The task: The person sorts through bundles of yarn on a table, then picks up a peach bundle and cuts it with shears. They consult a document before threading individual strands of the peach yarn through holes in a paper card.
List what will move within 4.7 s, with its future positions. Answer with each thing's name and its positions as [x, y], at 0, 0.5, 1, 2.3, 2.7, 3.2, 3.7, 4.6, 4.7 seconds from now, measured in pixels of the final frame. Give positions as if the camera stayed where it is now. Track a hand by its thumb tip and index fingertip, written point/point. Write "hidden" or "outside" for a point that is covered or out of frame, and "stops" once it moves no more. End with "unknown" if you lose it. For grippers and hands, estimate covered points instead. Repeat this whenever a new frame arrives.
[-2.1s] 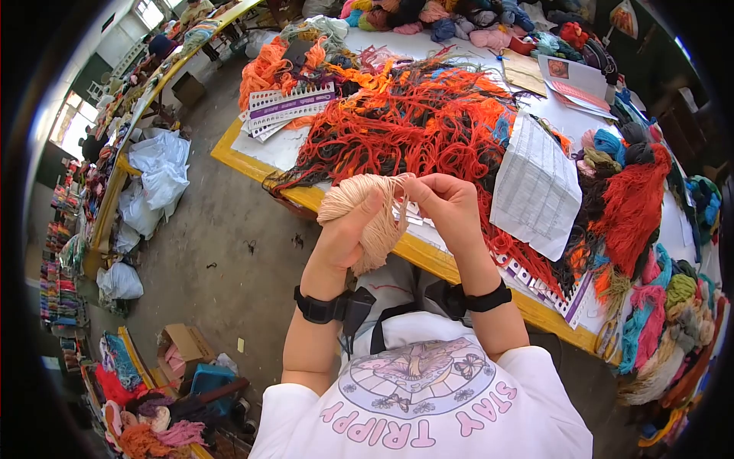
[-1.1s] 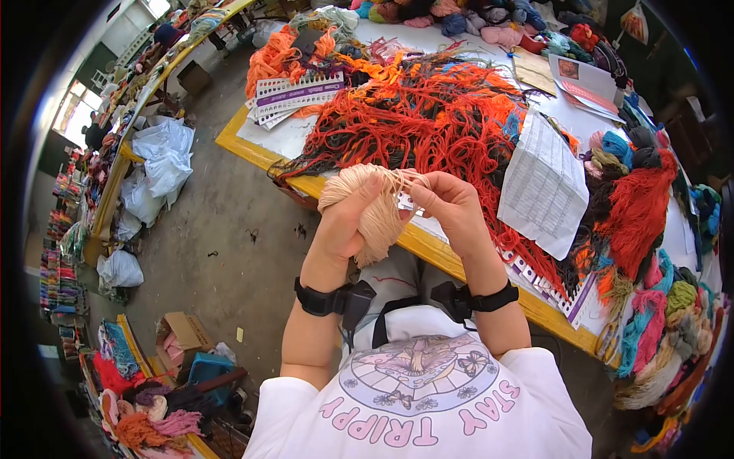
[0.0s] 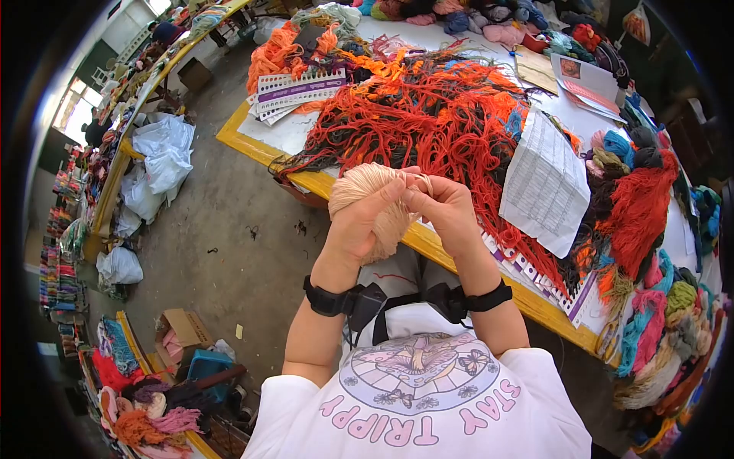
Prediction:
peach yarn bundle: [368, 196] [353, 194] [279, 257] [327, 198] [326, 195] [327, 193] [310, 191] [316, 194] [314, 187]
length of peach yarn strands: hidden hidden [529, 205] [445, 190] [446, 191] [446, 190] [448, 192] [447, 190] [441, 186]
white and purple punched card: hidden hidden [369, 195] [365, 192] [369, 192] [363, 190] [358, 190] stops
left hand: [396, 177]/[410, 174] [377, 172]/[389, 169] [199, 261]/[209, 248] [353, 192]/[351, 190] [358, 185]/[350, 186] [348, 186]/[352, 188] [333, 187]/[335, 190] [319, 170]/[336, 167] [332, 180]/[342, 179]
right hand: [407, 193]/[405, 192] [392, 190]/[390, 193] [628, 177]/[629, 181] [360, 183]/[364, 187] [363, 181]/[367, 185] [358, 183]/[363, 182] [364, 182]/[364, 186] [357, 183]/[363, 180] [350, 178]/[352, 172]

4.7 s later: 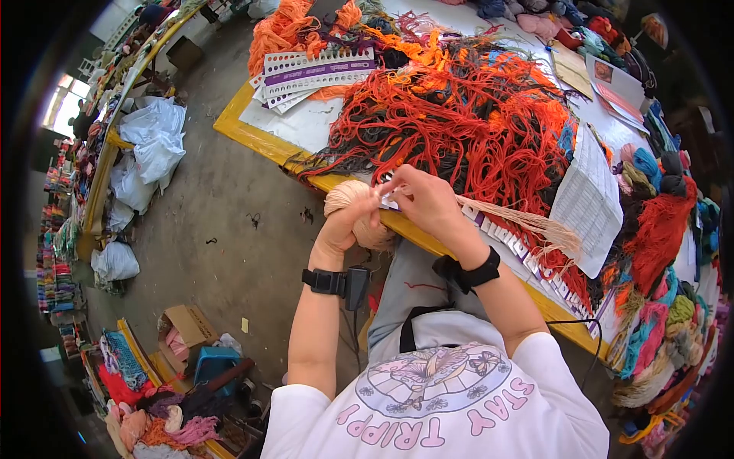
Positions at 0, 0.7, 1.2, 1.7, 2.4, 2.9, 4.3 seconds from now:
peach yarn bundle: [353, 204] [255, 200] [347, 197] [345, 197] [369, 251] [464, 264] [447, 267]
length of peach yarn strands: [505, 215] [330, 183] [382, 195] [384, 198] hidden hidden hidden
white and purple punched card: [389, 195] [407, 207] [386, 199] [384, 198] hidden hidden hidden
left hand: [376, 198]/[387, 195] [265, 161]/[262, 151] [380, 198]/[377, 188] [366, 186]/[361, 178] [388, 222]/[410, 200] [484, 229]/[501, 222] [473, 230]/[491, 225]
right hand: [398, 194]/[399, 186] [391, 181]/[393, 184] [394, 197]/[394, 194] [390, 204]/[393, 188] [406, 232]/[400, 227] [517, 229]/[502, 231] [500, 243]/[490, 240]

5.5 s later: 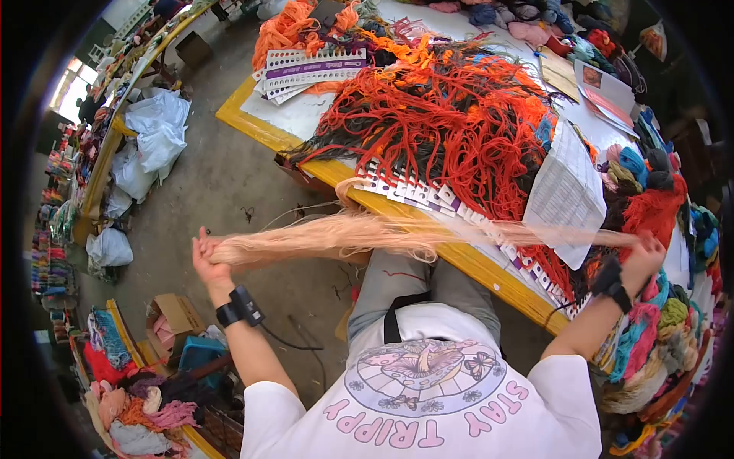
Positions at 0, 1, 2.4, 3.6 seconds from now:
peach yarn bundle: [292, 242] [346, 191] [349, 188] [318, 181]
length of peach yarn strands: [550, 235] [493, 213] [490, 211] [359, 174]
white and purple punched card: [401, 189] [383, 183] [384, 183] [407, 200]
left hand: [194, 236]/[203, 224] [374, 187]/[374, 183] [383, 186]/[384, 193] [325, 153]/[332, 149]
right hand: [646, 237]/[648, 237] [394, 187]/[393, 185] [395, 178]/[392, 186] [387, 169]/[387, 174]

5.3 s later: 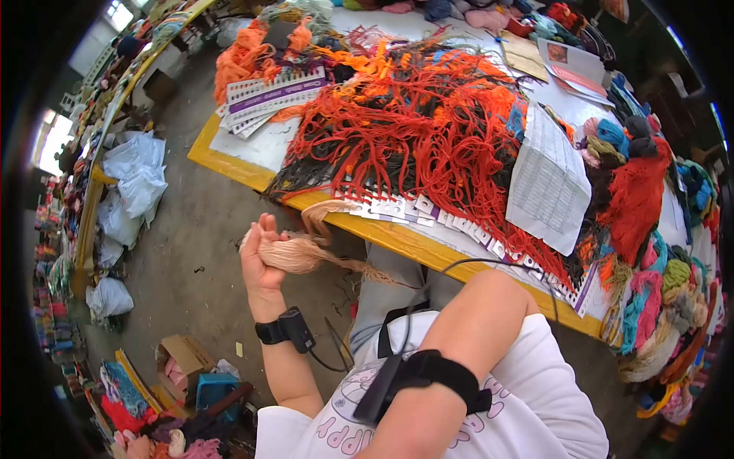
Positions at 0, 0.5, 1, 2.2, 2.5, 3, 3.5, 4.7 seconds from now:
peach yarn bundle: [294, 254] [363, 260] [414, 259] [407, 257] [399, 254] [400, 252] [388, 246] [273, 292]
left hand: [252, 224]/[261, 216] [365, 230]/[397, 213] [433, 229]/[454, 216] [429, 225]/[447, 215] [415, 221]/[438, 217] [413, 213]/[439, 211] [422, 228]/[429, 213] [196, 283]/[213, 290]
right hand: outside [407, 252]/[411, 239] [466, 225]/[456, 230] [437, 239]/[432, 234] [453, 222]/[446, 227] [429, 240]/[425, 237] [439, 236]/[431, 232] [648, 154]/[644, 145]

